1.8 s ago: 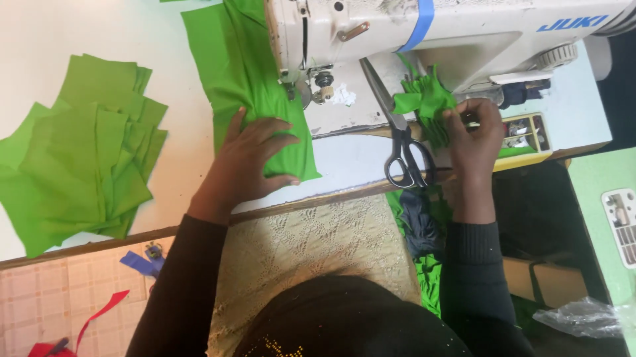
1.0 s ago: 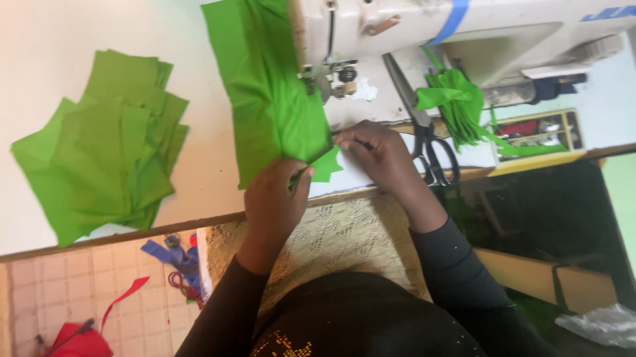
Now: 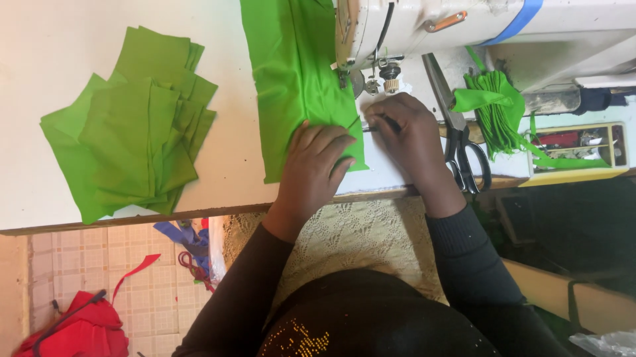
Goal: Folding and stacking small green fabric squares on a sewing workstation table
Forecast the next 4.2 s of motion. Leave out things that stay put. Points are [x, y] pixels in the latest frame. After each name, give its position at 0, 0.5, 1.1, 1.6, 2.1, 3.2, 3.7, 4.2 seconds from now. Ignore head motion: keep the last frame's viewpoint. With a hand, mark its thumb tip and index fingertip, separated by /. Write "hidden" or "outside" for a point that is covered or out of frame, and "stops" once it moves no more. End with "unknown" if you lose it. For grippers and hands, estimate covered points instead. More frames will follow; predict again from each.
green fabric panel: [301, 89] [303, 88] [301, 84] [290, 35] [282, 16] [285, 36] stops
green fabric panel: [124, 137] [124, 137] [124, 137] [124, 137] [124, 137] [120, 139] [77, 131] [374, 203]
small green fabric piece: [343, 134] [346, 133] [344, 138] [333, 94] [329, 65] hidden hidden hidden
left hand: [356, 157]/[354, 139] [355, 160]/[355, 150] [355, 148]/[352, 140] [341, 102]/[337, 91] [339, 78]/[335, 57] [96, 114]/[89, 110] [55, 127]/[75, 140] [368, 196]/[383, 156]
right hand: [368, 119]/[369, 114] [373, 125]/[361, 123] [367, 128]/[356, 122] [382, 96]/[366, 74] [563, 111]/[551, 98] [420, 158]/[408, 134] [365, 178]/[356, 159] [391, 202]/[397, 185]

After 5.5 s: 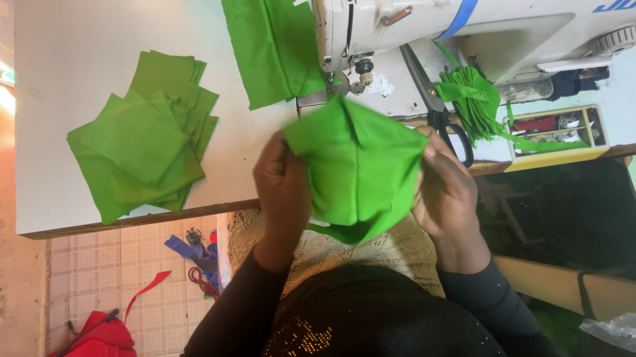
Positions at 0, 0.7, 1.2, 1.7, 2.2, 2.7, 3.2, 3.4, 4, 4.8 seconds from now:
green fabric panel: [356, 169] [318, 168] [316, 171] [311, 170] [316, 178] [315, 174] [313, 173] [307, 167] [308, 156] [305, 143]
small green fabric piece: [455, 91] [455, 91] [455, 91] [404, 113] [341, 142] [334, 126] [338, 123] [330, 111] [327, 95] hidden
left hand: [297, 142]/[307, 120] [342, 149]/[348, 128] [353, 165]/[350, 127] [361, 167]/[346, 123] [329, 140]/[331, 130] [327, 113]/[324, 108] [343, 130]/[336, 109] [336, 119]/[327, 95] [333, 99]/[321, 72] [334, 104]/[320, 70]
right hand: [423, 148]/[408, 140] [334, 232]/[322, 225] [433, 131]/[429, 126] [409, 112]/[410, 107] [353, 156]/[362, 141] [344, 141]/[346, 137] [348, 141]/[350, 137] [428, 96]/[433, 97] [526, 73]/[535, 56] [406, 115]/[405, 95]

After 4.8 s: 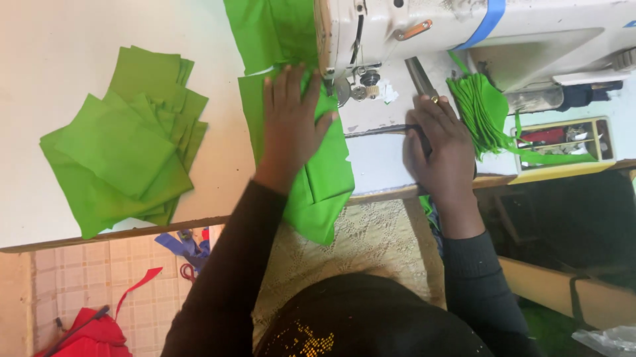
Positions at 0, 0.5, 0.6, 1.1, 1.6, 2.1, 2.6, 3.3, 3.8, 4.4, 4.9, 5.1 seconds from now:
green fabric panel: [303, 154] [292, 145] [292, 145] [288, 150] [293, 150] [295, 148] [294, 149] [294, 148] [294, 150] [292, 149] [289, 107] [287, 79]
small white label: hidden hidden hidden [377, 96] [337, 165] [335, 171] [334, 174] [338, 168] [341, 169] [337, 164] [330, 108] hidden
left hand: [335, 112]/[319, 76] [350, 205]/[340, 145] [350, 208]/[341, 145] [346, 190]/[337, 146] [326, 165]/[331, 154] [329, 164]/[328, 156] [333, 171]/[332, 166] [340, 176]/[336, 163] [338, 166]/[333, 167] [333, 162]/[323, 153] [325, 111]/[311, 83] [324, 87]/[305, 54]
right hand: [412, 130]/[412, 108] [387, 104]/[382, 90] [381, 105]/[379, 95] [380, 93]/[382, 93] [341, 158]/[339, 151] [348, 175]/[348, 170] [347, 213]/[337, 203] [349, 211]/[337, 201] [352, 211]/[336, 201] [352, 213]/[335, 202] [344, 164]/[331, 150] [342, 140]/[329, 136]

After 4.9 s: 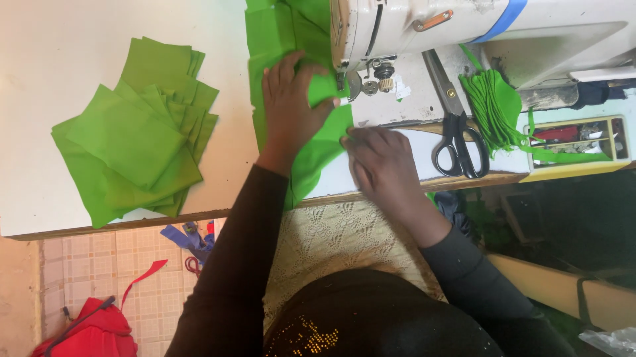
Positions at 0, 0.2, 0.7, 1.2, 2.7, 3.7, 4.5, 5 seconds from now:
green fabric panel: [301, 99] [299, 71] [313, 85] [307, 85] [300, 88] [301, 85] [299, 75] [284, 21]
small white label: [343, 101] hidden hidden hidden outside stops
small green fabric piece: hidden hidden hidden [496, 91] [365, 166] [345, 138] [343, 137] [329, 87]
left hand: [336, 104]/[323, 76] [335, 80]/[317, 46] [357, 186]/[351, 145] [354, 181]/[350, 146] [350, 172]/[348, 164] [350, 158]/[350, 145] [350, 152]/[347, 128] [339, 96]/[331, 73]
right hand: [355, 157]/[343, 143] [354, 134]/[341, 129] [485, 114]/[479, 105] [505, 83]/[507, 84] [367, 146]/[356, 144] [350, 129]/[348, 124] [364, 130]/[355, 123] [389, 92]/[384, 77]

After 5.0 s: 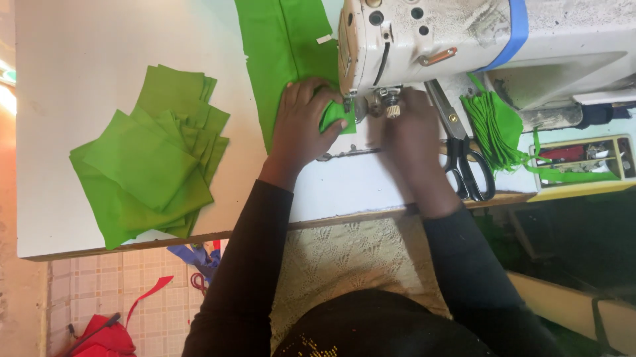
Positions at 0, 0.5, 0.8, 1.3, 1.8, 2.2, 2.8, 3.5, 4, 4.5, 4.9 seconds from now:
green fabric panel: [293, 55] [289, 47] [292, 57] [291, 70] stops
green fabric panel: [139, 159] [139, 159] [139, 159] [139, 159] [145, 168] [199, 177] [375, 239] [367, 240] [366, 230] [335, 220] [333, 216]
small green fabric piece: [336, 114] [332, 102] [339, 112] hidden hidden hidden hidden hidden hidden hidden hidden
left hand: [346, 123]/[338, 102] [342, 110]/[337, 85] [345, 127]/[339, 95] [206, 136]/[204, 131] [115, 179]/[112, 189] [215, 188]/[173, 163] [370, 214]/[339, 192] [375, 222]/[344, 202] [282, 183]/[273, 181] [272, 185]/[290, 174] [319, 183]/[335, 169]
right hand: [395, 118]/[390, 105] [550, 140]/[535, 126] [544, 127]/[540, 118] [375, 180]/[370, 166] [373, 180]/[369, 167] [375, 191]/[373, 188] [375, 230]/[377, 225] [381, 232]/[380, 233] [432, 194]/[419, 196] [382, 195]/[388, 192] [378, 208]/[383, 202]

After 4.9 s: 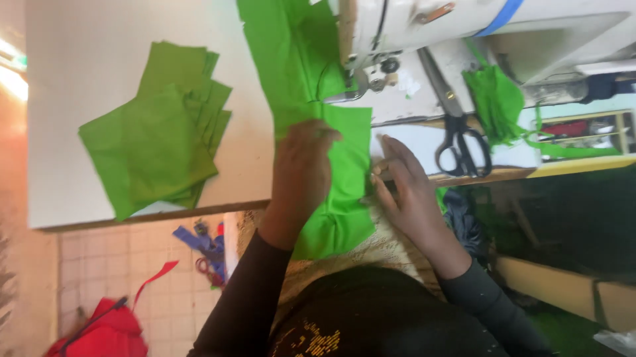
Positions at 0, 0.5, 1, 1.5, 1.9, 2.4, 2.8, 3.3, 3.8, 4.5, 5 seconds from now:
green fabric panel: [330, 178] [335, 167] [336, 170] [324, 173] [324, 173] [324, 173] [324, 173] [324, 172] [324, 171] [323, 161] [324, 148]
small green fabric piece: hidden [514, 102] [517, 100] [408, 180] [395, 156] [402, 169] [358, 137] [344, 123] [351, 114] [348, 100] [340, 85]
small green fabric piece: hidden hidden hidden [410, 185] [400, 152] [422, 143] [463, 103] [459, 111] stops
left hand: [317, 150]/[332, 135] [358, 150]/[362, 122] [357, 151]/[362, 123] [401, 182]/[402, 171] [392, 165]/[387, 158] [393, 177]/[399, 158] [358, 131]/[347, 119] [334, 110]/[325, 101] [357, 125]/[348, 101] [355, 113]/[341, 84] [352, 91]/[339, 65]
right hand: [374, 172]/[379, 167] [537, 119]/[530, 107] [518, 115]/[530, 114] [416, 155]/[411, 143] [404, 160]/[413, 148] [419, 146]/[419, 138] [492, 103]/[497, 89] [352, 142]/[356, 132] [360, 138]/[361, 135] [576, 65]/[577, 58] [561, 93]/[557, 81]

